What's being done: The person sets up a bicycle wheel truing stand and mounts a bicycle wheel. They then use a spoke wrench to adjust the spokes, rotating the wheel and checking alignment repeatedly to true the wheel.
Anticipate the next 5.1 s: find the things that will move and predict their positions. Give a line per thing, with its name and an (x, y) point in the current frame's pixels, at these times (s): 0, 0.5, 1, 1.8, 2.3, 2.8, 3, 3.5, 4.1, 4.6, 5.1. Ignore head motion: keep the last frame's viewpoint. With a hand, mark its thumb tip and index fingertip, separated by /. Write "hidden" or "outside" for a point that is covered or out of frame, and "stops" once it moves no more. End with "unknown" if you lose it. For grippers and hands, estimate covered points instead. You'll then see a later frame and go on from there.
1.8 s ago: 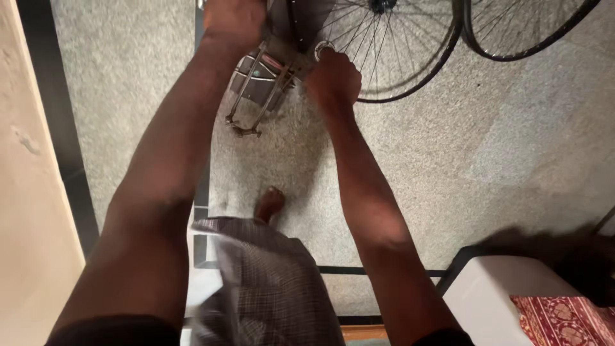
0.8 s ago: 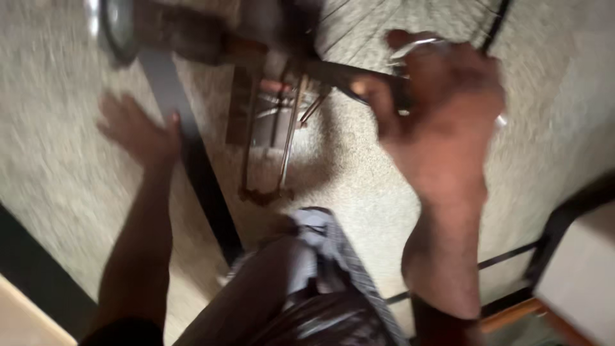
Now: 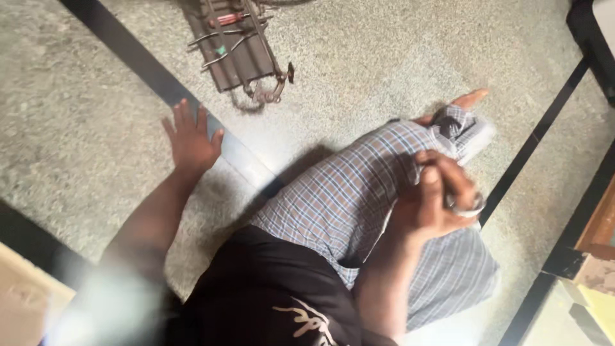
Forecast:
metal wheel truing stand: (229, 24) (229, 24) (221, 5) (270, 36) (327, 55) (327, 55) (326, 48) (327, 63) (318, 47) (322, 49) (328, 58)
small silver ring spoke wrench: (465, 206) (352, 104) (300, 56) hidden hidden (399, 83) (385, 63) (371, 81) (270, 115) (272, 75) (274, 78)
left hand: (218, 129)/(194, 104) (213, 108)/(200, 94) outside (267, 29)/outside (297, 29)/outside (148, 94)/(134, 95) (131, 120)/(121, 107) (143, 139)/(134, 129) outside outside (238, 3)/outside

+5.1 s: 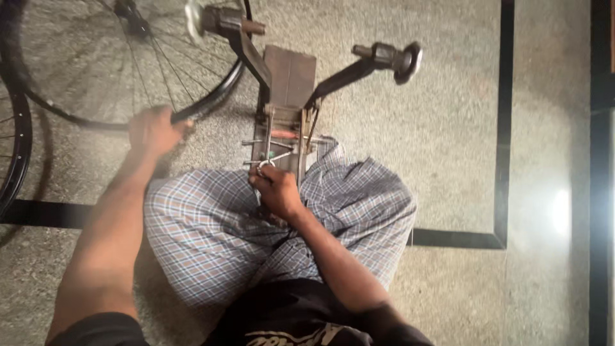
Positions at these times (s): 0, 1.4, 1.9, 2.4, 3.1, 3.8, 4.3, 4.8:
black spoked bicycle wheel: (130, 19) (77, 179) (75, 278) (340, 119) (373, 68) (314, 81) stops
small silver ring spoke wrench: (265, 167) (113, 183) (133, 253) hidden hidden (348, 109) (339, 109) (343, 111)
left hand: (190, 125)/(165, 120) (183, 306)/(156, 301) (296, 313)/(270, 297) (247, 244)/(188, 232) (328, 146)/(316, 107) (269, 81)/(269, 50) (256, 92)/(268, 69) (257, 85)/(262, 85)
right hand: (252, 178)/(253, 173) (125, 173)/(116, 178) (135, 261)/(115, 275) (395, 242)/(372, 218) (391, 167)/(406, 114) (314, 112)/(327, 95) (316, 127)/(327, 96) (312, 123)/(320, 98)

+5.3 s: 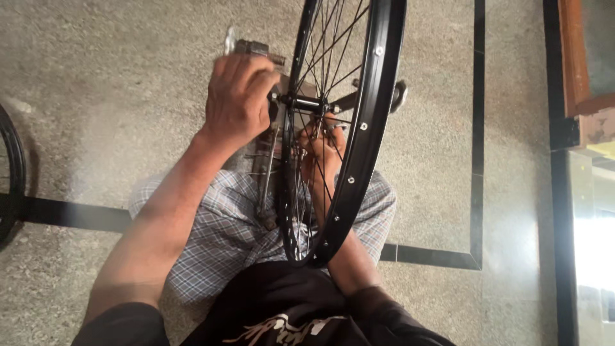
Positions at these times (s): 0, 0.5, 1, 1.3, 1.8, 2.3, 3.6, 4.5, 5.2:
black spoked bicycle wheel: (307, 103) (323, 80) (325, 75) (324, 69) (327, 78) (324, 76) stops
small silver ring spoke wrench: (336, 125) (353, 108) (356, 105) (355, 101) (356, 107) (354, 104) (428, 77) (416, 79) (422, 85)
left hand: (265, 76)/(273, 78) (226, 17)/(239, 37) (242, 26)/(238, 42) (192, 36)/(230, 74) (197, 40)/(213, 67) (199, 43)/(222, 74) (303, 110)/(306, 113) (309, 97)/(313, 115) (307, 110)/(310, 100)
right hand: (313, 129)/(321, 113) (329, 127)/(339, 96) (328, 121)/(339, 92) (326, 118)/(339, 88) (326, 112)/(342, 94) (327, 110)/(336, 91) (410, 83)/(405, 80) (409, 89)/(403, 83) (408, 89)/(399, 83)

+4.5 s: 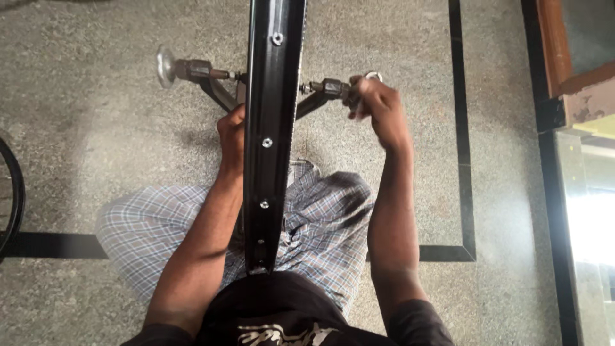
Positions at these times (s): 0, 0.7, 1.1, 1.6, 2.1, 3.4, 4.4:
small silver ring spoke wrench: (373, 77) (380, 82) (388, 82) (378, 78) (372, 76) (369, 117) (361, 72)
left hand: (261, 107)/(269, 125) (265, 120)/(268, 108) (265, 120)/(268, 107) (269, 122)/(269, 106) (265, 113)/(270, 105) (263, 113)/(274, 109) (201, 39)/(193, 41)
right hand: (367, 88)/(360, 83) (367, 88)/(358, 82) (363, 103)/(363, 73) (358, 104)/(359, 73) (369, 80)/(352, 80) (347, 91)/(351, 100) (345, 78)/(345, 89)

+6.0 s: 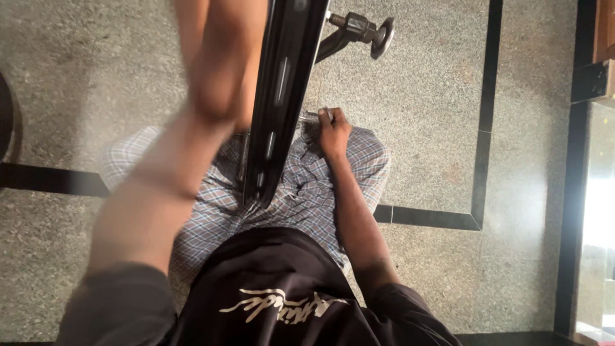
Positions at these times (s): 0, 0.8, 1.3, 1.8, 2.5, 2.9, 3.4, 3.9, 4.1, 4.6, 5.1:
black spoked bicycle wheel: (288, 38) (284, 37) (296, 38) (289, 38) (271, 60) (252, 75) (257, 94) (253, 97) (259, 96) (261, 82) (272, 68)
small silver ring spoke wrench: (327, 113) (323, 113) (320, 111) (316, 115) (314, 116) (276, 131) hidden hidden hidden hidden hidden
left hand: (231, 49)/(247, 50) (257, 181)/(256, 162) (256, 175)/(257, 159) (256, 167)/(257, 164) (240, 129)/(251, 120) (278, 117)/(277, 108) (275, 144)/(271, 135) (280, 150)/(271, 140) (267, 158)/(274, 154) (284, 167)/(276, 150) (268, 153)/(267, 147)
right hand: (323, 112)/(326, 116) (324, 111)/(323, 104) (324, 111)/(324, 102) (319, 115)/(317, 106) (317, 121)/(316, 110) (278, 131)/(277, 126) (273, 138)/(273, 137) (272, 168)/(275, 155) (272, 181)/(271, 171) stops

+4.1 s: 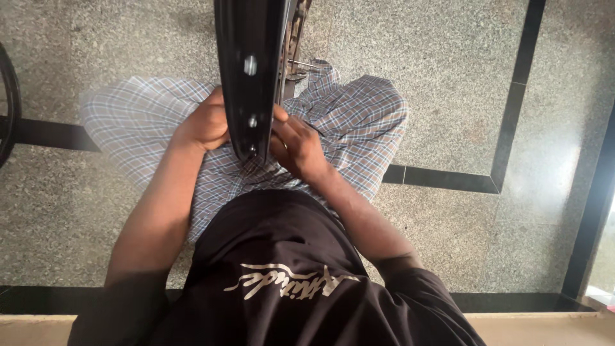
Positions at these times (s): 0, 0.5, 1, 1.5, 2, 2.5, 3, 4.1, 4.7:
black spoked bicycle wheel: (252, 34) (253, 15) (268, 0) (256, 3) (251, 20) (259, 24) (250, 26) outside (256, 6)
small silver ring spoke wrench: hidden hidden hidden hidden (280, 88) (278, 109) (282, 120) (281, 152) (284, 110)
left hand: (263, 110)/(271, 106) (282, 120)/(274, 101) (267, 106)/(266, 99) (272, 97)/(267, 87) (273, 78)/(272, 65) (272, 100)/(273, 81) (279, 103)/(271, 85) (260, 115)/(262, 106) (275, 104)/(270, 98)
right hand: (272, 137)/(270, 126) (268, 139)/(265, 130) (272, 137)/(270, 128) (271, 105)/(272, 83) (283, 89)/(282, 78) (277, 93)/(272, 91) (273, 123)/(275, 109) (266, 152)/(268, 136) (284, 110)/(283, 93)

